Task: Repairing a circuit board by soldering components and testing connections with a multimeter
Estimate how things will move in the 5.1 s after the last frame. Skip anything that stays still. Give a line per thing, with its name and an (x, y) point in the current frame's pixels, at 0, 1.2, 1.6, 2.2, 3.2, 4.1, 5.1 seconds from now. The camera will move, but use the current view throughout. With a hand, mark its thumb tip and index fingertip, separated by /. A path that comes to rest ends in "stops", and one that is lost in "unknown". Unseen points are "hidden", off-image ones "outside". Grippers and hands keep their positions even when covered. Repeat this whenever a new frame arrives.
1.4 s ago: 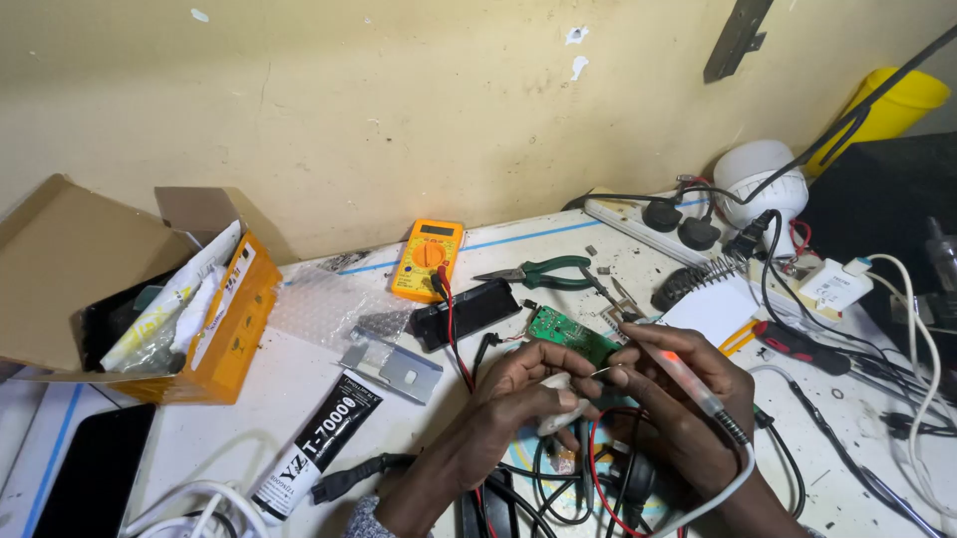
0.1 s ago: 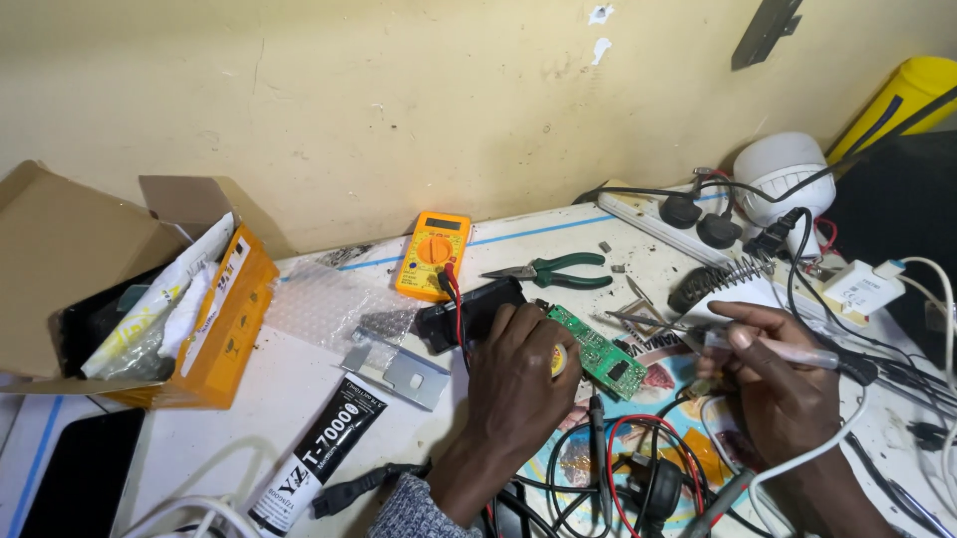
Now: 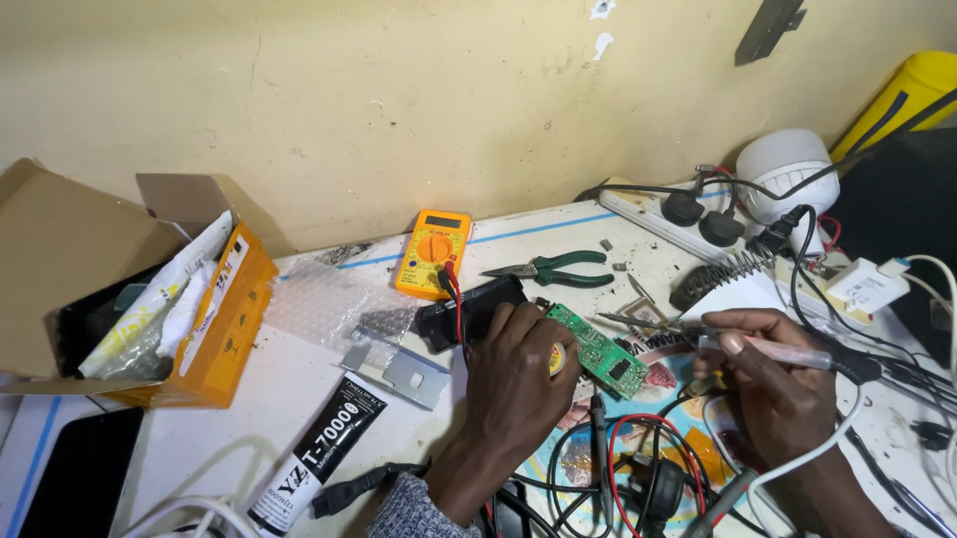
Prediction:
soldering iron with clear handle: (755, 348) (736, 353) (737, 348) (737, 349) (920, 285) (839, 286) (839, 286)
solder spool with yellow label: (555, 359) (551, 355) (553, 357) (547, 354) (529, 374) (436, 436) (436, 436)
green circuit board: (597, 351) (596, 352) (595, 352) (597, 351) (605, 350) (605, 350) (377, 213)
left hand: (567, 346)/(564, 351) (558, 346)/(561, 344) (560, 346)/(564, 345) (556, 343)/(560, 342) (567, 374)/(562, 371) (500, 325)/(509, 325) (412, 208)/(381, 191)
right hand: (726, 339)/(711, 325) (704, 354)/(686, 335) (711, 353)/(690, 329) (709, 355)/(689, 331) (920, 258)/(926, 287) outside (634, 511)/(625, 457)

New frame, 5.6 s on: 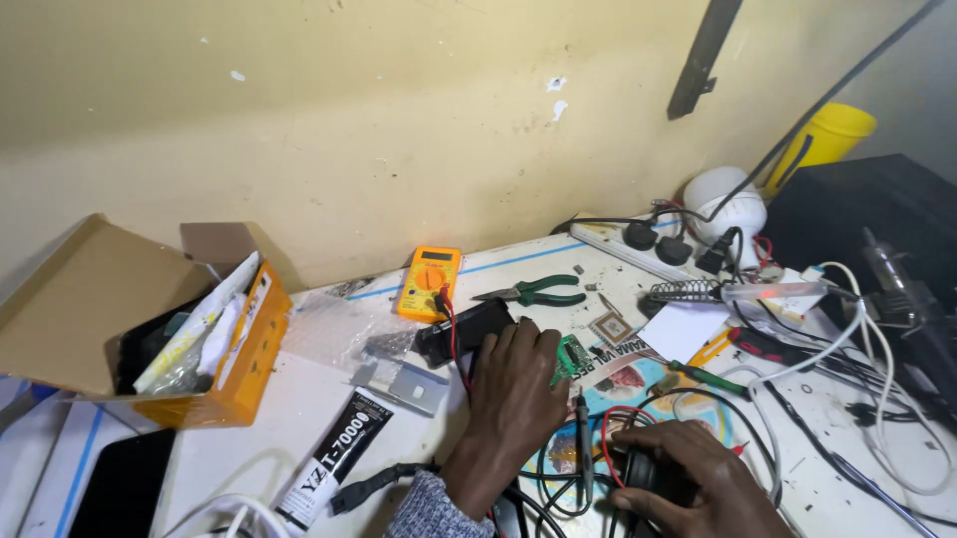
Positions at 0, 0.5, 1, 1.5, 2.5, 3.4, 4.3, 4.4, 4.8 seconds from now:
green circuit board: (570, 357) (498, 377) (492, 382) (456, 389) stops
black power cord with plug: (646, 471) (616, 453) (666, 449) (703, 473) (712, 451) (665, 495) (632, 434) (581, 378) (473, 384)
left hand: (567, 381)/(556, 351) (476, 402)/(490, 360) (497, 433)/(484, 383) outside outside/(539, 530) (629, 507)/(614, 478) (570, 428)/(581, 437) (554, 389)/(559, 391) (418, 197)/(459, 168)
right hand: (620, 502)/(617, 436) (607, 436)/(598, 405) (677, 449)/(648, 420) outside/(528, 497) (724, 490)/(727, 434) (701, 495)/(689, 475) (670, 512)/(733, 493) (711, 514)/(739, 534) (613, 481)/(612, 449)

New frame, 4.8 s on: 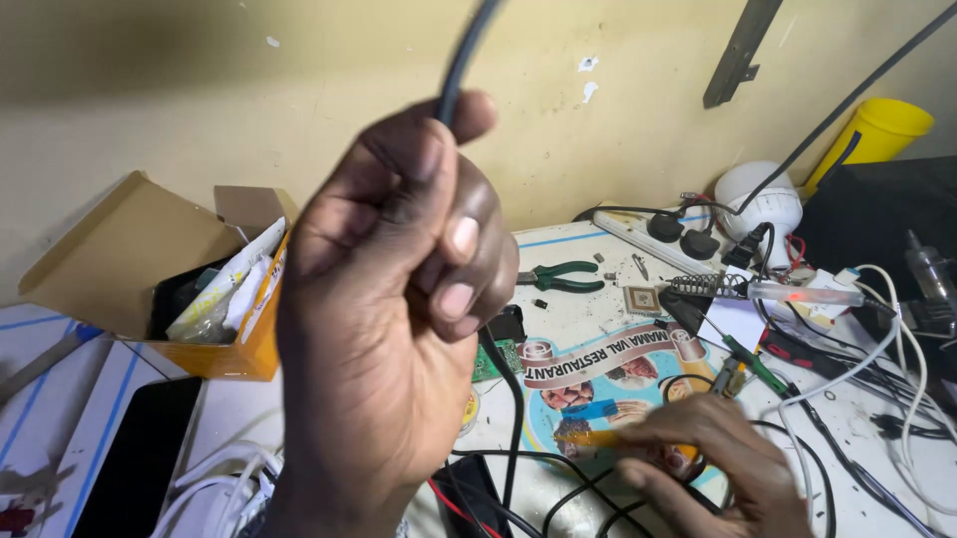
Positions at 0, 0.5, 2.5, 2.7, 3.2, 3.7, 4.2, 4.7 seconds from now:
green circuit board: (496, 360) (496, 360) (496, 360) (496, 360) (496, 360) (496, 360) (496, 360) (477, 370)
orange multimeter: (463, 271) (463, 271) (463, 271) (463, 271) (463, 271) (472, 262) (420, 219) (362, 219)
black power cord with plug: (486, 344) (381, 317) (294, 212) (393, 295) (531, 250) (612, 338) (478, 365) (465, 370)
left hand: (445, 155)/(487, 130) outside/(13, 156) (49, 226)/(148, 142) (352, 253)/(427, 261) (562, 303)/(588, 293) (486, 286)/(458, 259) (442, 243)/(409, 224) (406, 244)/(360, 238)
right hand: (620, 465)/(622, 434) (669, 351)/(653, 340) (855, 284)/(773, 329) (894, 298)/(834, 312) (674, 393)/(643, 405) (590, 423)/(593, 438) (592, 381)/(564, 387) (525, 341)/(516, 344)

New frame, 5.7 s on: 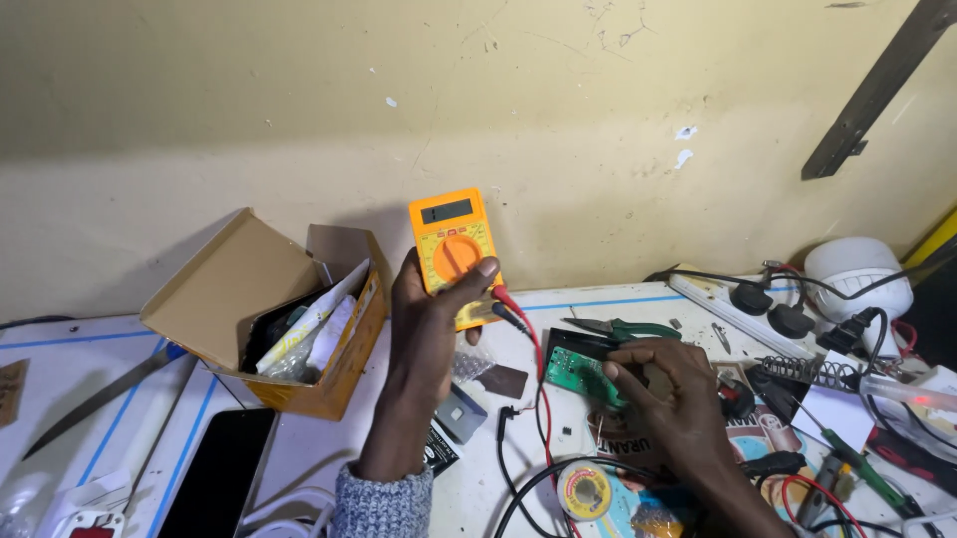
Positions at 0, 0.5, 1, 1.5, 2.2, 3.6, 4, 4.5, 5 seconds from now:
orange multimeter: (456, 257) (501, 323) (519, 342) stops
red and grey test probe: hidden hidden hidden hidden hidden (783, 354) (751, 453) (851, 399) (854, 421)
black and grey test probe: hidden hidden hidden hidden hidden (702, 355) (664, 392) (651, 385) (682, 385)
left hand: (493, 267)/(467, 261) (518, 331)/(484, 308) (543, 318)/(520, 293) (574, 317)/(558, 336) (516, 314)/(488, 339) (735, 359)/(736, 345) (660, 323)/(651, 301) (695, 324)/(726, 313) (716, 328)/(711, 369)
right hand: (610, 371)/(609, 368) (614, 386)/(593, 391) (679, 345)/(670, 340) (688, 384)/(728, 415) (797, 352)/(776, 363) (771, 370)/(719, 317) (713, 418)/(669, 367) (782, 380)/(815, 385) (773, 392)/(794, 379)

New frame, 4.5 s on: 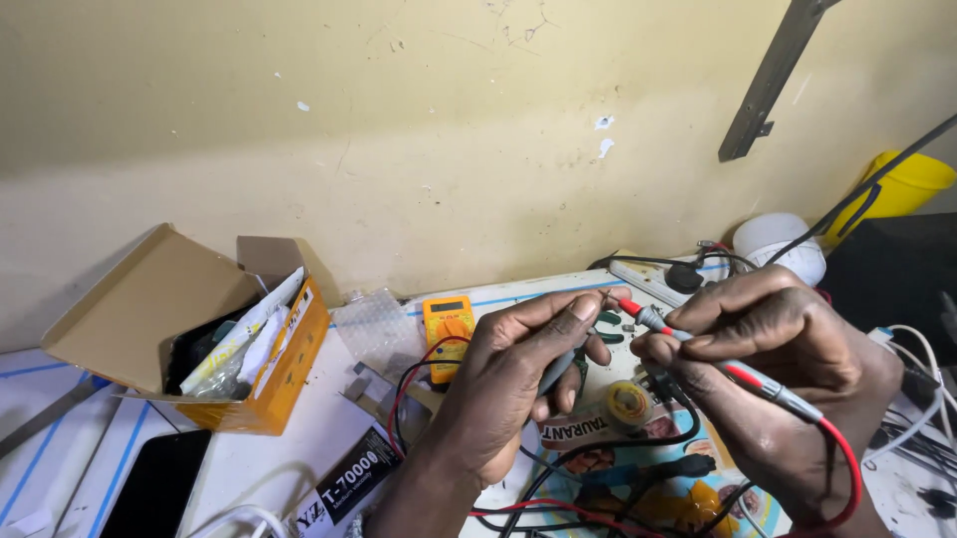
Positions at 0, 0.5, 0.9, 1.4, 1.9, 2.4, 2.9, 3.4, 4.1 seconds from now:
black power cord with plug: (636, 442) (636, 442) (636, 442) (636, 442) (684, 467) (597, 432) (583, 446) (590, 438) (606, 448)
red and grey test probe: (721, 363) (723, 383) (731, 381) (789, 326) (716, 385) (645, 411) (626, 438) (641, 428) (707, 402)
black and grey test probe: (558, 368) (579, 365) (575, 373) (576, 399) (577, 421) (520, 424) (478, 426) (446, 428) (464, 469)
left hand: (590, 305)/(626, 292) (606, 307)/(606, 346) (608, 312)/(616, 343) (587, 311)/(620, 303) (610, 360)/(629, 359) (559, 415)/(564, 409) (528, 410)/(532, 427) (454, 440)/(447, 433) (510, 458)/(525, 479)
right hand: (663, 351)/(691, 353) (656, 363)/(673, 349) (658, 372)/(665, 352) (725, 323)/(717, 314) (681, 395)/(666, 358) (593, 435)/(597, 388) (588, 431)/(579, 420) (602, 425)/(591, 408) (665, 392)/(650, 383)

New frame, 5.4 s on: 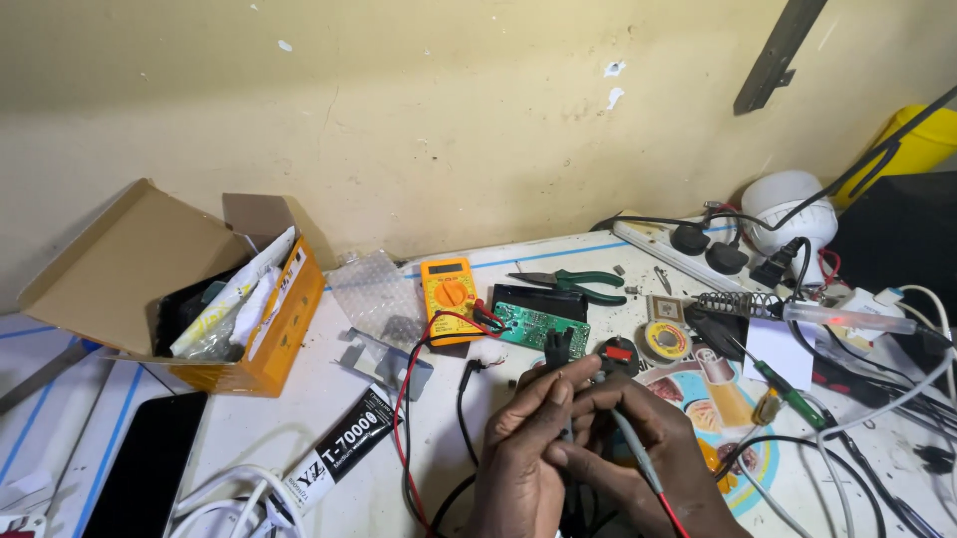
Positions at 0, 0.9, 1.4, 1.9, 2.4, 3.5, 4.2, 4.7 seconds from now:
black power cord with plug: (565, 366) (565, 433) (557, 465) (554, 463) (552, 467) (603, 427) (590, 409) (592, 399)
red and grey test probe: (631, 441) (710, 379) (699, 438) (667, 454) (665, 465) (682, 389) (646, 374) (640, 397)
black and grey test probe: (565, 418) (658, 396) (679, 396) (654, 422) (644, 429) (579, 386) (493, 367) (510, 367)
left hand: (562, 384)/(591, 361) (540, 413)/(539, 387) (538, 406)/(551, 396) (545, 418)/(560, 402) (547, 425)/(567, 407) (555, 404)/(541, 399) (518, 369)/(533, 364) (524, 372)/(548, 374)
right hand: (553, 451)/(564, 420) (668, 372)/(650, 348) (641, 401)/(618, 374) (606, 419)/(591, 402) (594, 424)/(582, 414) (642, 364)/(624, 313) (623, 365)/(634, 333) (619, 373)/(605, 357)

